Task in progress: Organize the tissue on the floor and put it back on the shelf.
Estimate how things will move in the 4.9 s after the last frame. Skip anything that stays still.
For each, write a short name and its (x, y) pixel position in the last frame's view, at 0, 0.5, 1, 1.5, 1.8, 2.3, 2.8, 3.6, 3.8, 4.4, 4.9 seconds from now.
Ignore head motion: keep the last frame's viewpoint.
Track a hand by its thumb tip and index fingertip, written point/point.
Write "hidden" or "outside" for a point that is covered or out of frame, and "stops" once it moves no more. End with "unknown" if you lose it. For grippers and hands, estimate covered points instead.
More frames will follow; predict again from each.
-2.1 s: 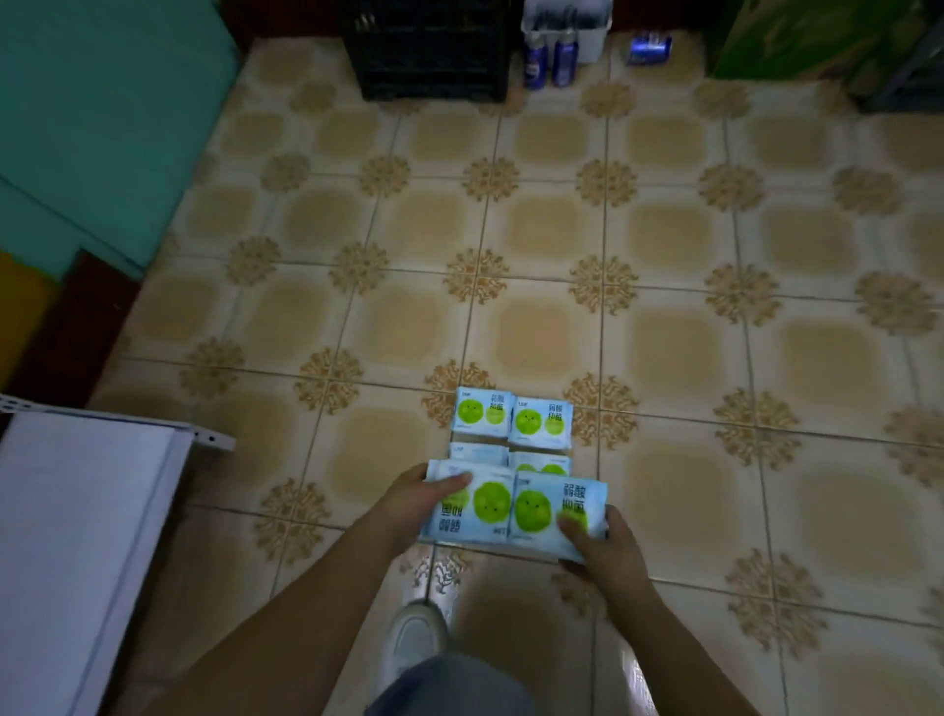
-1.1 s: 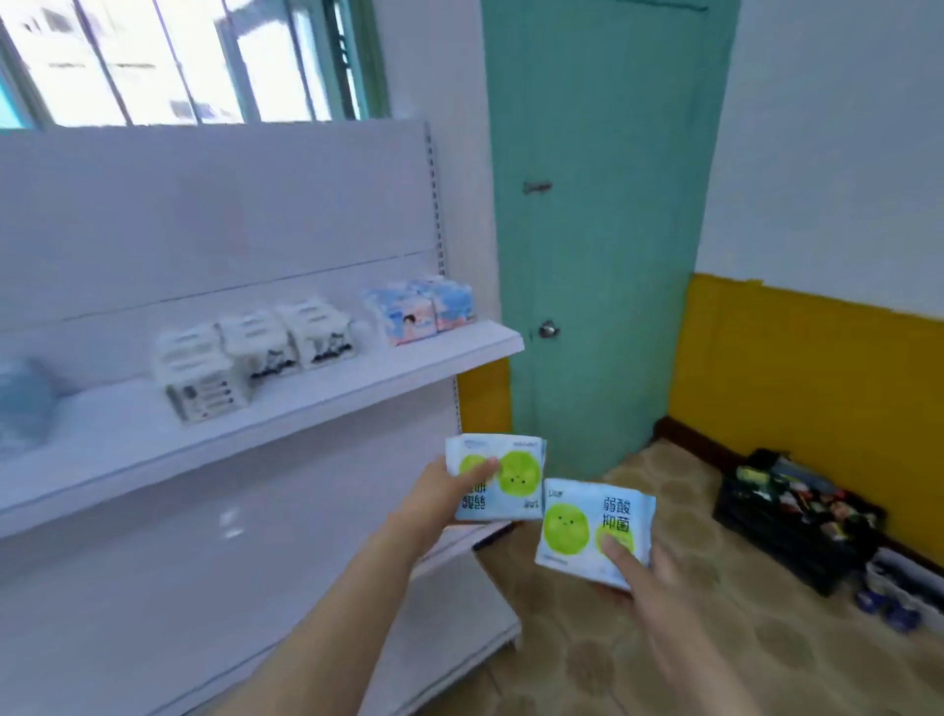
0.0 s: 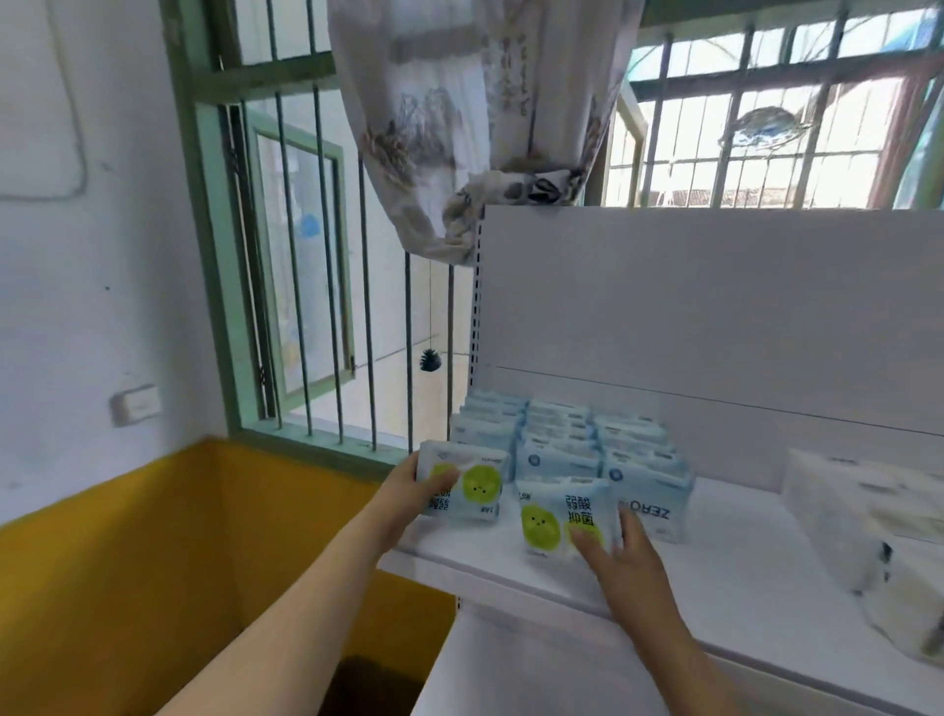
light blue tissue pack: (462, 481) (475, 445) (479, 437) stops
light blue tissue pack: (566, 520) (484, 483) (467, 469) stops
left hand: (460, 470)/(454, 459) (456, 453)/(450, 447) (441, 424)/(445, 438) (713, 447)/(722, 426) outside unknown
right hand: (574, 523)/(596, 498) (492, 488)/(512, 459) (481, 467)/(510, 451) (705, 600)/(764, 578) outside unknown

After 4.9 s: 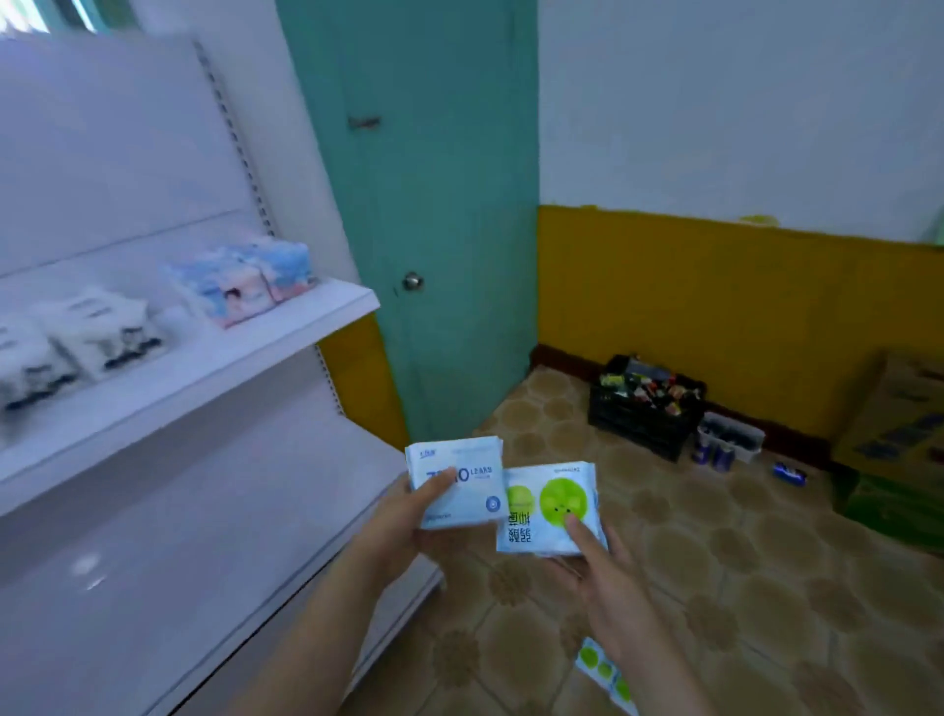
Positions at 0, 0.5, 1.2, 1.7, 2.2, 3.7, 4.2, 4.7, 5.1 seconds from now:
light blue tissue pack: (456, 481) outside outside outside outside hidden hidden hidden hidden
light blue tissue pack: (549, 508) (4, 607) outside outside outside hidden hidden hidden hidden
left hand: (458, 478)/(459, 475) outside outside outside outside (522, 658)/(515, 598) (620, 594)/(619, 561) (608, 582)/(602, 563) (595, 645)/(579, 630)
right hand: (563, 525)/(560, 510) outside outside outside outside outside (685, 679)/(716, 674) (677, 648)/(708, 643) (654, 695)/(683, 701)

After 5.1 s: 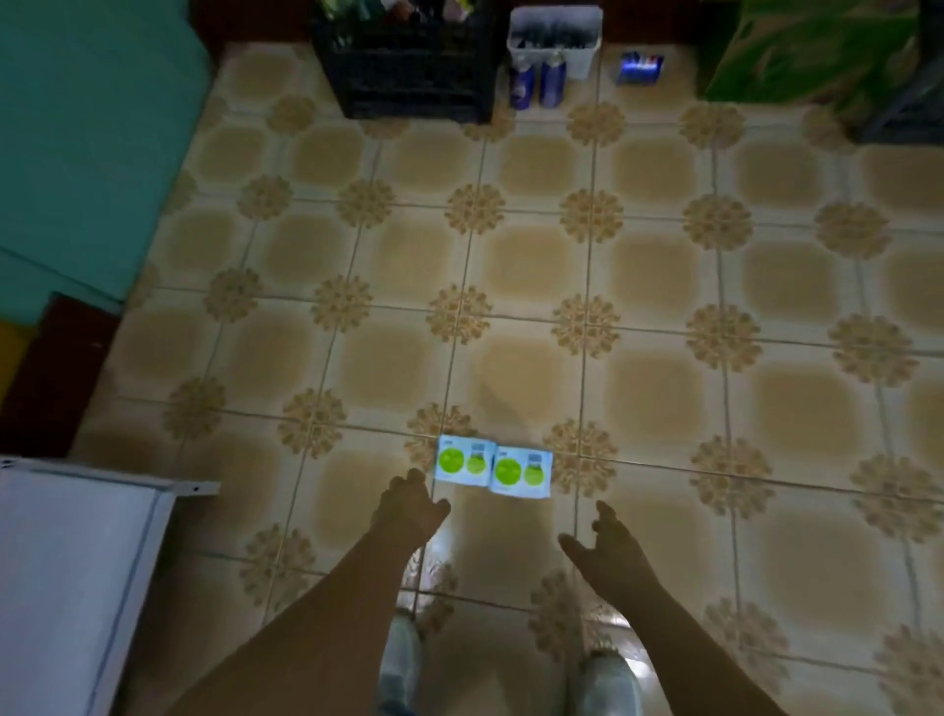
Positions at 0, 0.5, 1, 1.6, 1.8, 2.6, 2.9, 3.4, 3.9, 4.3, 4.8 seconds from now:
light blue tissue pack: (465, 461) (460, 464) (315, 442) hidden hidden hidden hidden hidden hidden hidden hidden
light blue tissue pack: (522, 472) (510, 473) (503, 487) hidden hidden hidden hidden hidden hidden hidden hidden
left hand: (445, 499)/(417, 479) (455, 459)/(450, 453) (287, 441)/(299, 427) unknown
right hand: (558, 533)/(599, 500) (512, 475)/(519, 475) (495, 502)/(513, 450) unknown

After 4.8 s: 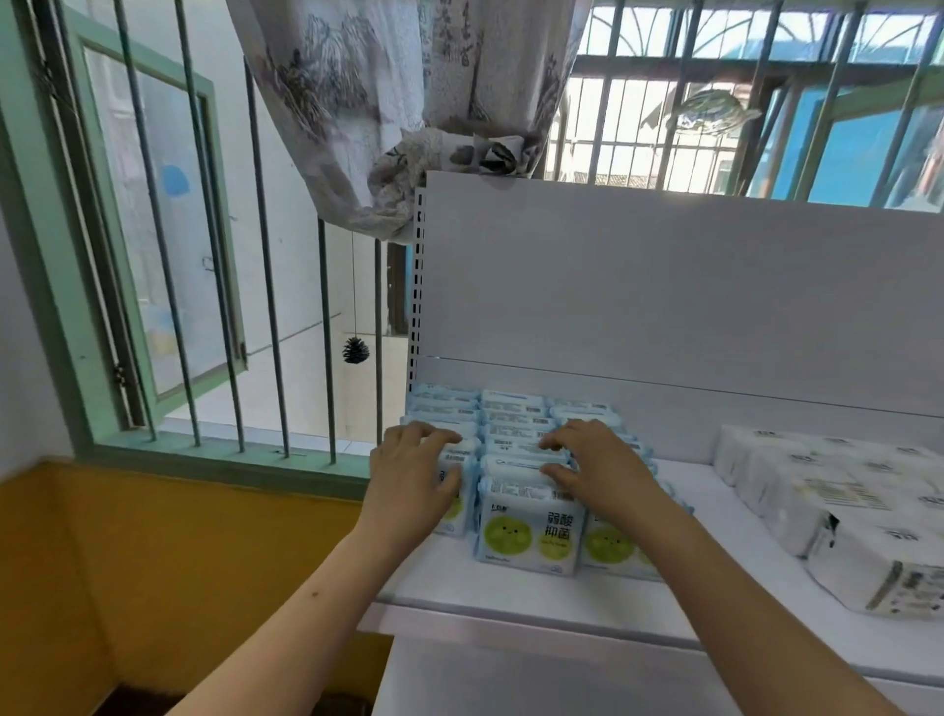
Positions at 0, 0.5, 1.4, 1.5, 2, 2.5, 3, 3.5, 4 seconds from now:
light blue tissue pack: (516, 471) (518, 471) (531, 385) (531, 395) (544, 369) (526, 433) (524, 468) hidden hidden
left hand: (459, 459)/(457, 431) (496, 461)/(493, 442) (511, 404)/(530, 358) (520, 410)/(532, 361) (508, 363)/(498, 353) (503, 423)/(522, 396) (513, 467)/(515, 449) (597, 478)/(598, 460) (609, 463)/(609, 454)
right hand: (540, 462)/(538, 437) (534, 477)/(530, 460) (561, 341)/(536, 372) (555, 361)/(537, 380) (566, 372)/(546, 379) (552, 410)/(554, 365) (537, 465)/(530, 449) (648, 489)/(648, 477) (654, 476)/(665, 477)

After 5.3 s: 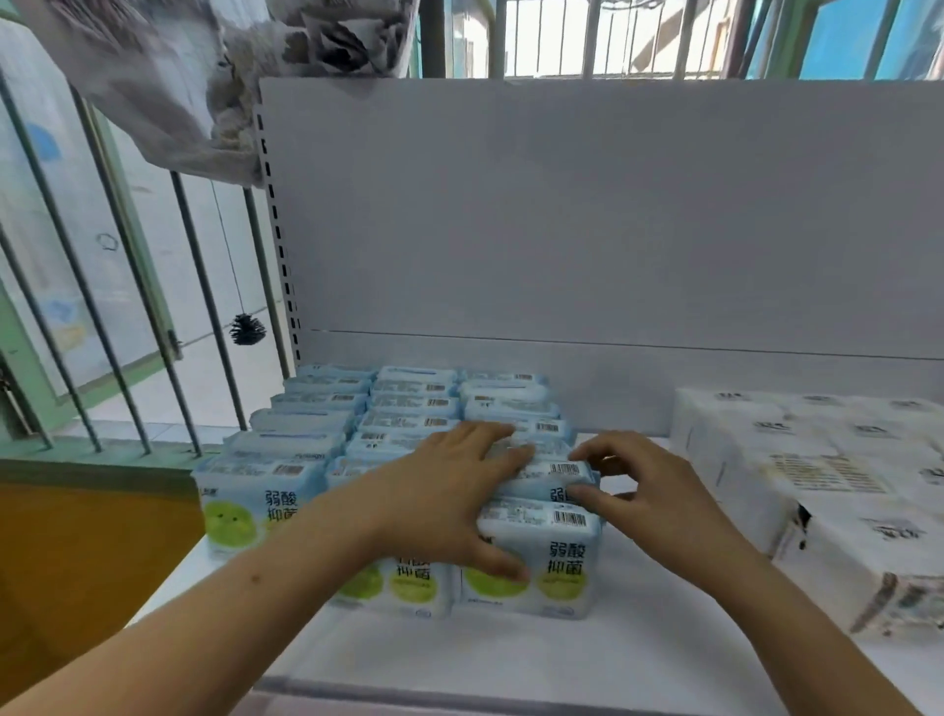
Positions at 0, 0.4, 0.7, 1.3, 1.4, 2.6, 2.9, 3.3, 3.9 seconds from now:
light blue tissue pack: (504, 391) (504, 391) (521, 401) (518, 363) (520, 326) (547, 332) (550, 318) (548, 351) (550, 348)
left hand: (531, 563)/(542, 433) (533, 527)/(537, 440) (520, 410)/(513, 380) (501, 366)/(460, 318) (499, 335)/(435, 299) (521, 342)/(511, 307) (525, 303)/(527, 324) (531, 352)/(531, 324) (481, 406)/(482, 398)
right hand: (567, 489)/(572, 463) (577, 399)/(583, 418) (533, 385)/(540, 377) (545, 318)/(545, 318) (563, 284)/(564, 285) (568, 309)/(553, 325) (567, 310)/(553, 320) (557, 333)/(581, 262) (563, 333)/(560, 321)

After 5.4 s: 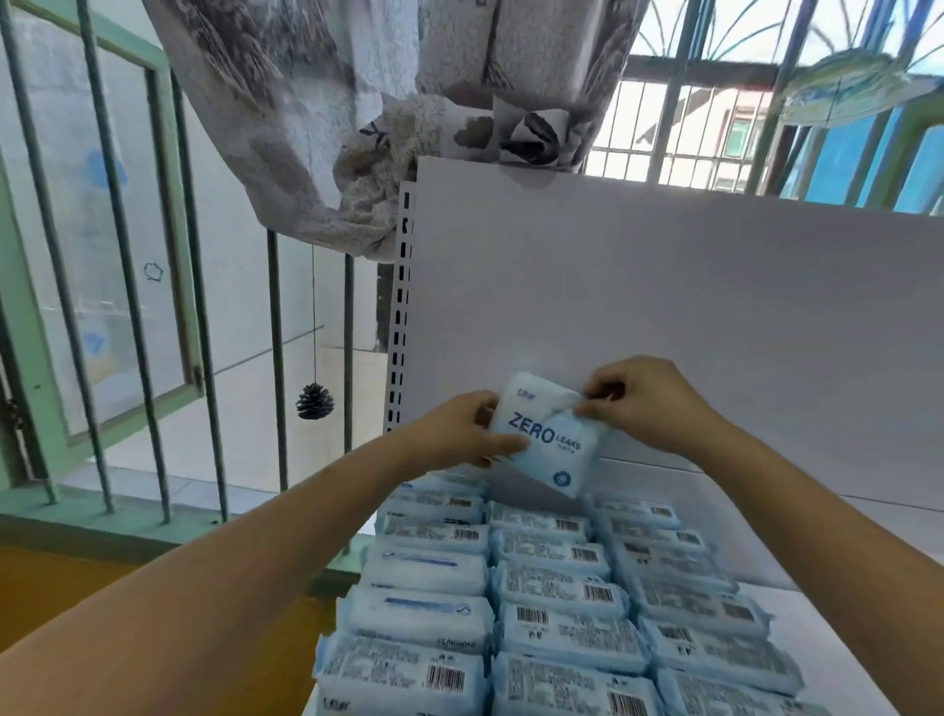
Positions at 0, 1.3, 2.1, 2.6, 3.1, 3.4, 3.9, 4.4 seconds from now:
light blue tissue pack: (416, 616) (416, 616) (416, 616) (416, 616) (409, 619) (406, 630) (363, 563) (349, 630)
light blue tissue pack: (550, 433) (553, 437) (519, 474) (509, 495) (510, 516) (510, 516) hidden hidden
left hand: (525, 441)/(515, 420) (514, 452)/(501, 451) (474, 489)/(475, 478) (460, 487)/(467, 478) (338, 624)/(349, 608) (335, 643)/(353, 624) (336, 626)/(349, 584) (312, 657)/(324, 595)
right hand: (573, 408)/(581, 406) (575, 418)/(574, 397) (538, 448)/(553, 447) (520, 485)/(530, 493) (343, 619)/(345, 574) (343, 598)/(347, 576) (435, 533)/(421, 503) (403, 600)/(380, 571)

